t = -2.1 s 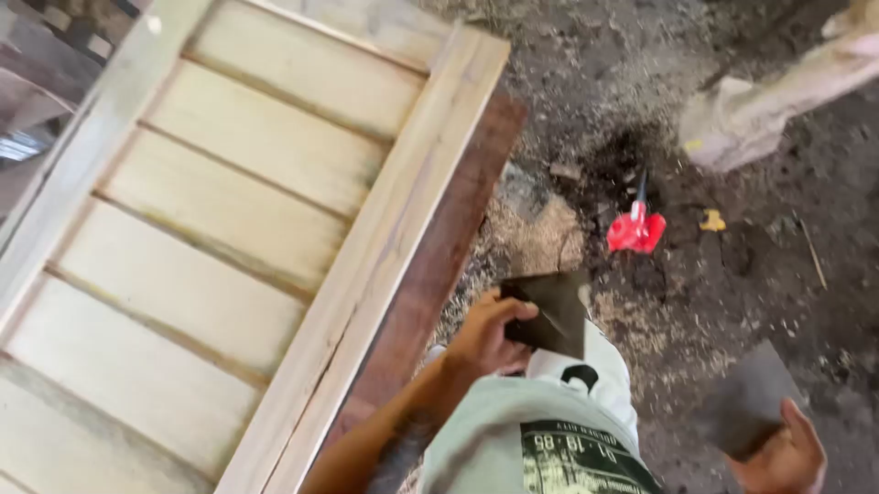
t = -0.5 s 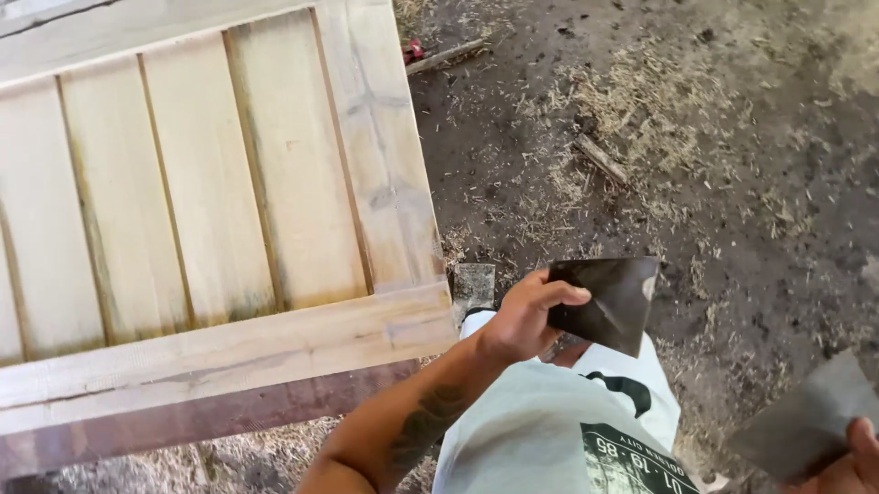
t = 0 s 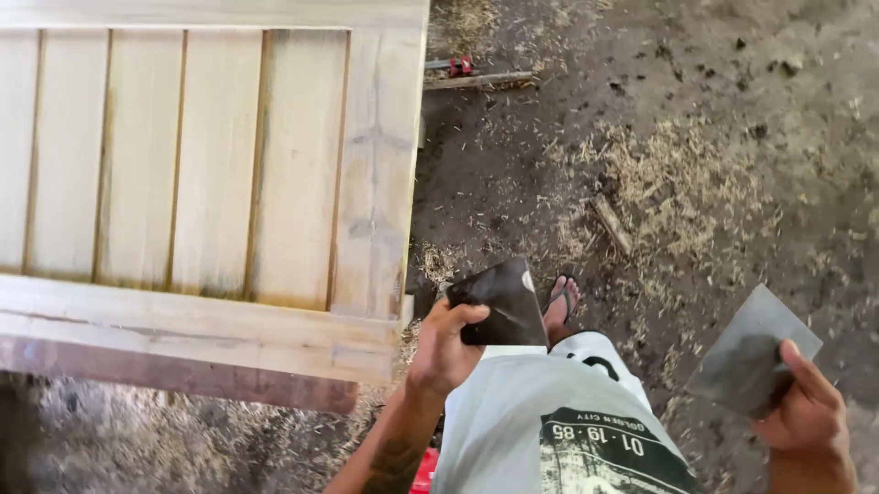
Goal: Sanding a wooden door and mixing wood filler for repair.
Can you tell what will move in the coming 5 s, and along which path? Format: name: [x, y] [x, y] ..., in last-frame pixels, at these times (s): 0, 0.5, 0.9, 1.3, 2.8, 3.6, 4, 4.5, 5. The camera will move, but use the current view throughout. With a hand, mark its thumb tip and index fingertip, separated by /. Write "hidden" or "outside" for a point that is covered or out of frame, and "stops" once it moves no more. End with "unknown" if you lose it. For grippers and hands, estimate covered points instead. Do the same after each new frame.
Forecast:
dark metal putty scraper: [497, 305] [459, 229] [391, 177] [368, 117] outside outside [321, 30] outside outside
light grey metal putty scraper: [753, 353] [708, 182] [639, 121] [602, 44] outside outside outside outside outside
left hand: [478, 312]/[490, 294] [437, 245]/[447, 229] [372, 191]/[375, 176] [354, 131]/[354, 118] outside outside [357, 59]/[337, 3] outside outside
right hand: [794, 351]/[769, 349] [740, 158]/[707, 162] [661, 93]/[636, 97] [620, 14]/[603, 28] outside outside outside outside outside

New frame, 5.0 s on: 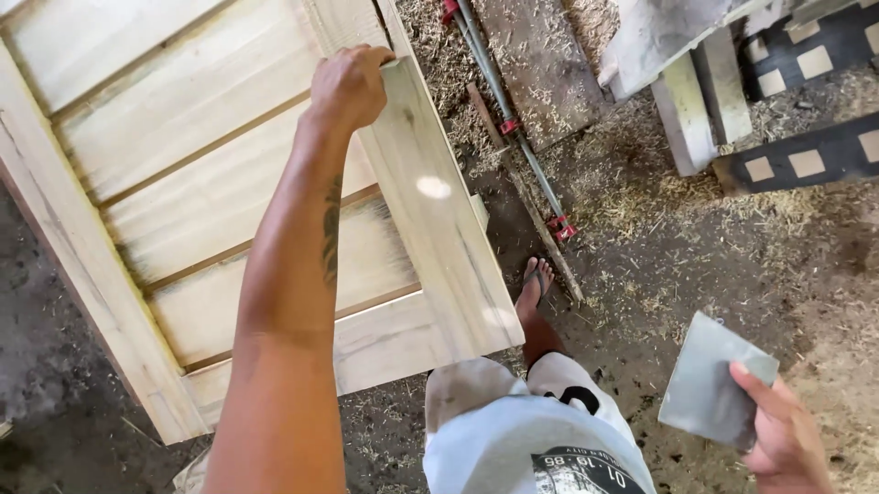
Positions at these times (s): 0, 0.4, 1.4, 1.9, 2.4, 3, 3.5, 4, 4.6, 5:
dark metal putty scraper: [382, 60] [398, 96] [513, 240] [453, 320] [461, 325] [387, 120] [385, 162] [418, 245] [433, 435] outside
light grey metal putty scraper: [716, 381] [719, 359] [636, 296] [567, 303] [579, 301] [689, 348] [695, 337] [679, 297] [560, 327] [501, 410]
left hand: [367, 75]/[391, 57] [400, 111]/[407, 101] [503, 278]/[537, 249] [469, 360]/[481, 338] [464, 367]/[496, 339] [379, 131]/[389, 124] [383, 175]/[396, 162] [410, 255]/[423, 242] [452, 459]/[452, 490] outside
right hand: [742, 368]/[726, 355] [747, 346]/[735, 336] [656, 280]/[640, 271] [579, 273]/[562, 260] [585, 278]/[582, 265] [707, 328]/[690, 308] [717, 319]/[702, 302] [694, 276]/[677, 267] [571, 312]/[544, 304] [497, 396]/[485, 368]

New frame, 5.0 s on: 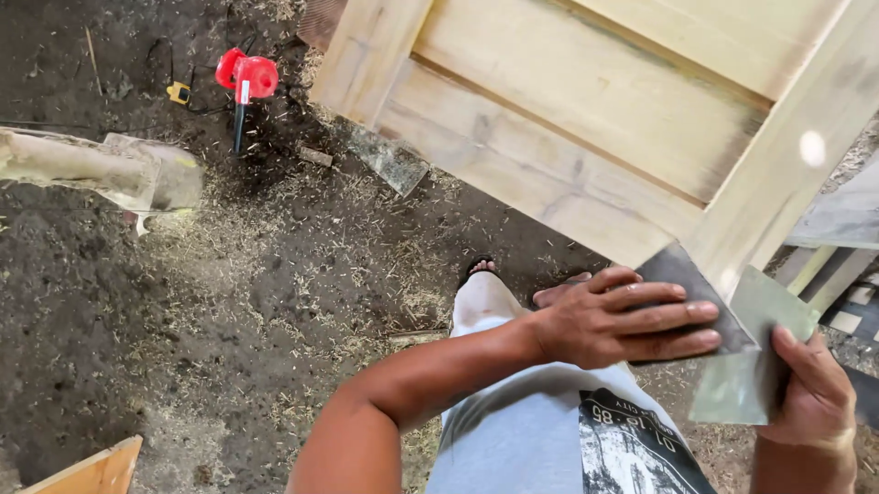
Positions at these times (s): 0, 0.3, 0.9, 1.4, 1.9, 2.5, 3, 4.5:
dark metal putty scraper: [683, 305] [593, 297] [534, 262] [520, 264] [528, 293] [511, 239] [539, 273] [564, 221]
light grey metal putty scraper: [753, 350] [731, 372] [612, 356] [595, 339] [583, 305] [580, 304] [575, 306] [649, 336]
left hand: [665, 336]/[718, 339] [559, 296]/[583, 273] [509, 255]/[546, 225] [502, 255]/[519, 230] [505, 287]/[526, 262] [498, 232]/[510, 201] [527, 264]/[541, 238] [541, 224]/[545, 196]
right hand: [792, 337]/[772, 311] [767, 374]/[744, 339] [632, 322]/[605, 289] [613, 294]/[586, 279] [604, 262]/[578, 251] [618, 262]/[586, 243] [620, 255]/[577, 242] [607, 299]/[546, 293]

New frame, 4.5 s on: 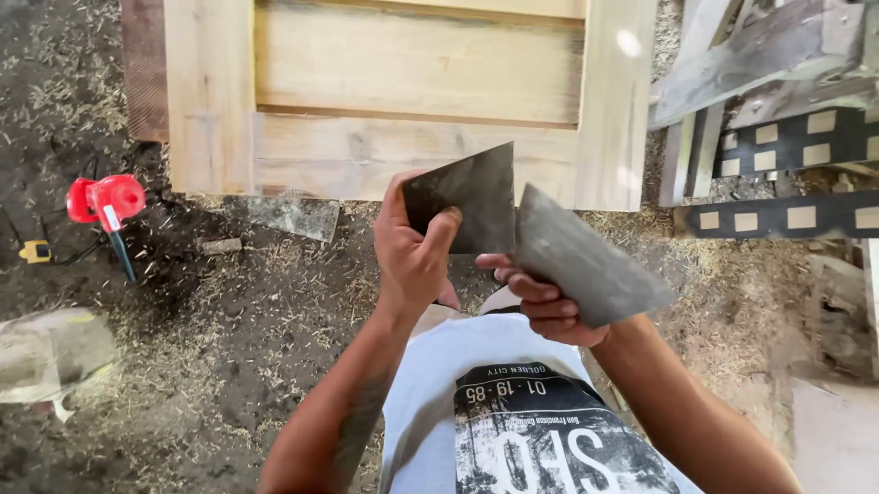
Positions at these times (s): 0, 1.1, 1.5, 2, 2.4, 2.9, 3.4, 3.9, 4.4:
dark metal putty scraper: [467, 196] [503, 270] [544, 306] [497, 267] [481, 187] [475, 245] [408, 344] [438, 324] [476, 261]
light grey metal putty scraper: [588, 258] [582, 256] [585, 244] [589, 265] [562, 304] [573, 296] [576, 291] [574, 308] [591, 301]
left hand: [448, 209]/[439, 183] [493, 293]/[496, 256] [535, 322]/[548, 295] [472, 279]/[485, 246] [431, 202]/[446, 175] [445, 247]/[459, 227] [377, 328]/[379, 304] [415, 300]/[410, 286] [465, 244]/[479, 222]
right hand: [539, 245]/[486, 266] [611, 246]/[601, 222] [577, 255]/[579, 227] [593, 265]/[592, 228] [567, 289]/[539, 246] [577, 279]/[551, 240] [579, 282]/[556, 251] [579, 285]/[558, 265] [590, 285]/[567, 260]

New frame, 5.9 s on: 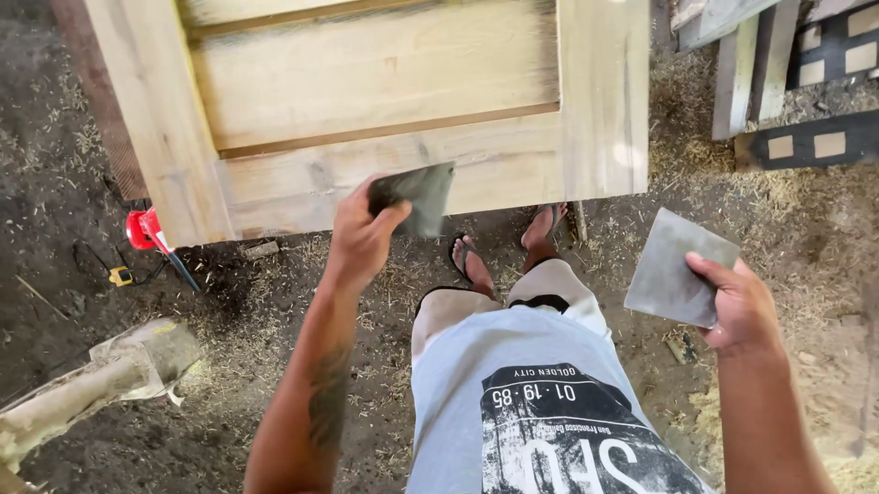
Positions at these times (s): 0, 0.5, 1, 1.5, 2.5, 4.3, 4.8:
dark metal putty scraper: [413, 198] [441, 129] [453, 150] [429, 150] [411, 161] [398, 157] [495, 220]
light grey metal putty scraper: [681, 269] [721, 255] [706, 250] [702, 260] [704, 257] [701, 248] [596, 232]
left hand: [405, 205]/[408, 185] [442, 143]/[454, 127] [460, 168]/[469, 148] [431, 167]/[441, 143] [412, 185]/[427, 155] [401, 183]/[415, 152] [495, 271]/[511, 228]
right hand: [697, 257]/[690, 241] [740, 242]/[732, 227] [726, 236]/[717, 224] [719, 246]/[710, 233] [721, 244]/[714, 230] [716, 232]/[710, 218] unknown

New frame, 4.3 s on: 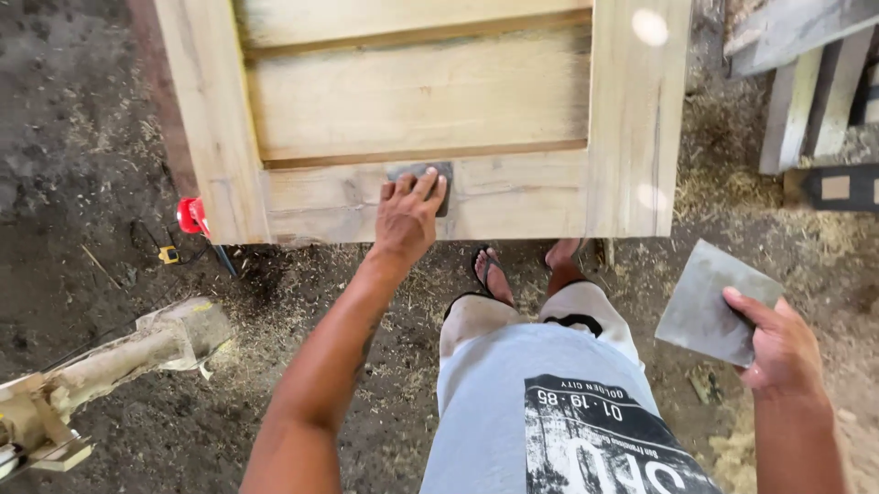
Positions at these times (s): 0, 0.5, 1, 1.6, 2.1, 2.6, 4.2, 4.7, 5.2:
dark metal putty scraper: [423, 187] [496, 274] [360, 404] [334, 330] [551, 337] [861, 410] [797, 12] [738, 163] [670, 23]
light grey metal putty scraper: [718, 303] [605, 281] [445, 250] [509, 373] [746, 387] outside hidden outside outside
left hand: [424, 211]/[439, 182] [496, 318]/[509, 287] [382, 418]/[381, 428] [323, 336]/[311, 299] [538, 338]/[546, 296] [834, 397]/[865, 374] [796, 19]/[789, 5] [725, 158]/[705, 162] [649, 35]/[650, 38]

